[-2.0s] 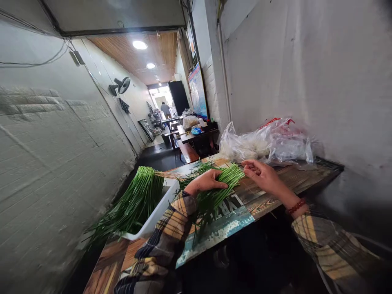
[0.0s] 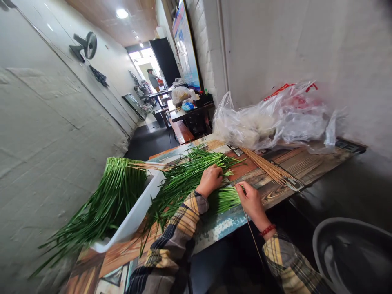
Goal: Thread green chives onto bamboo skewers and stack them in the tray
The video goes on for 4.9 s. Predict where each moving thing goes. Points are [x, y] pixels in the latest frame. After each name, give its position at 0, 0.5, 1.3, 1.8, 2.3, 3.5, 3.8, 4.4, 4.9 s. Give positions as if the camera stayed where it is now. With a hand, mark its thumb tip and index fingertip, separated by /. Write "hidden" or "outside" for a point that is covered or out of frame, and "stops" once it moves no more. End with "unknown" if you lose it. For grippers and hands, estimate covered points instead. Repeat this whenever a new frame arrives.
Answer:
bamboo skewer threaded with green chives: [224, 200] [217, 204] [219, 206] stops
small handful of green chives: [223, 174] [217, 177] [218, 184] [218, 186] [217, 184] [219, 185] stops
left hand: [220, 177]/[223, 176] [216, 184]/[220, 178] [221, 188]/[222, 185] [223, 190]/[222, 190] [224, 190]/[221, 187] [226, 189]/[226, 190] stops
right hand: [237, 185]/[235, 189] [227, 189]/[225, 191] [230, 194]/[229, 192] stops

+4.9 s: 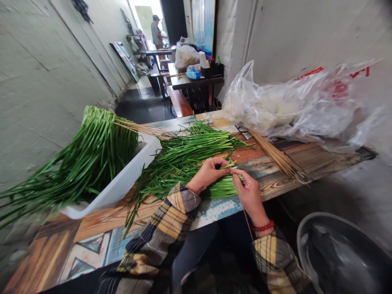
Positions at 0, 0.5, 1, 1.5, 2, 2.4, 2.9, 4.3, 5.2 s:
right hand: [235, 175]/[230, 173] [235, 175]/[234, 166] [235, 176]/[235, 167] [235, 175]/[236, 174] [235, 175]/[234, 172] [236, 175]/[233, 173] [235, 176]/[232, 173] [235, 176]/[237, 167] [235, 176]/[236, 172]

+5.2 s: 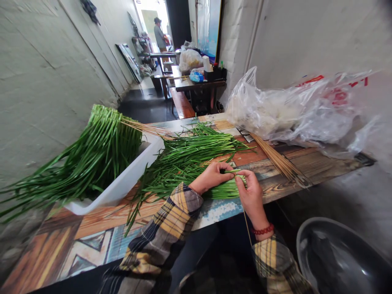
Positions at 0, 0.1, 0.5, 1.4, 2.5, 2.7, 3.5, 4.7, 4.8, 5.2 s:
left hand: [236, 177]/[234, 177] [235, 173]/[234, 174] [235, 174]/[233, 174] [233, 171]/[233, 174] [235, 173]/[233, 175] [235, 172]/[233, 174] [233, 172]/[233, 174] [231, 173]/[233, 175] [232, 174]/[234, 176] [229, 168]/[233, 168]

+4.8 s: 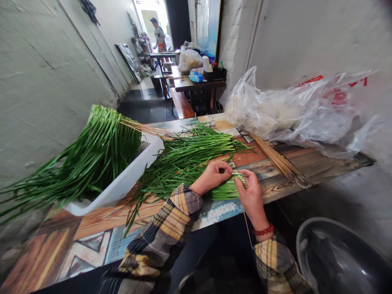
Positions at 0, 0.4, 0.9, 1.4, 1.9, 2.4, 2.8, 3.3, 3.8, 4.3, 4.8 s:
left hand: [231, 174]/[233, 177] [228, 168]/[233, 168] [232, 174]/[232, 177] [195, 152]/[192, 157] [213, 156]/[212, 156] [221, 156]/[222, 159] [234, 170]/[232, 171] [233, 171]/[233, 174] stops

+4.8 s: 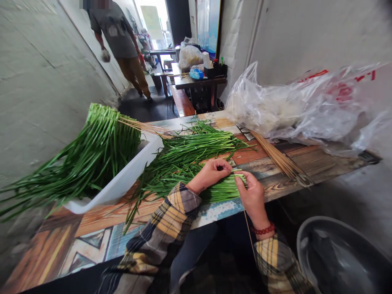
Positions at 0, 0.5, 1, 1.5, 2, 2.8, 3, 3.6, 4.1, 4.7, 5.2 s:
left hand: [232, 172]/[233, 174] [231, 175]/[233, 178] [204, 151]/[204, 152] [211, 157]/[212, 159] [219, 147]/[221, 148] [225, 159]/[229, 157] [228, 166]/[232, 167] [228, 170]/[232, 170] [231, 169]/[232, 172] stops

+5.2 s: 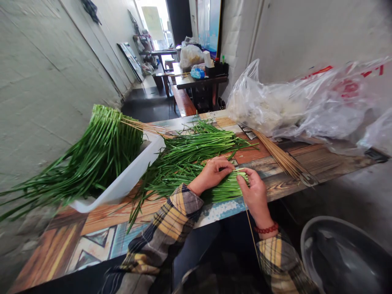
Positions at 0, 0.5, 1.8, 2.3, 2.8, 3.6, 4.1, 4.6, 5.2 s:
bamboo skewer threaded with green chives: [225, 188] [225, 189] [216, 162] [210, 169] [216, 176] [218, 176] [221, 180] [224, 178] [221, 174]
left hand: [233, 170]/[236, 173] [234, 170]/[236, 173] [218, 135]/[217, 140] [229, 144]/[231, 147] [236, 154]/[228, 167] [228, 148]/[231, 153] [235, 149]/[228, 159] [239, 152]/[236, 158] [238, 177]/[236, 157]
right hand: [238, 176]/[239, 170] [239, 176]/[240, 171] [250, 144]/[243, 150] [249, 148]/[242, 152] [261, 153]/[255, 162] [261, 157]/[255, 164] [267, 162]/[258, 170] [264, 161]/[255, 157] [265, 149]/[252, 140]

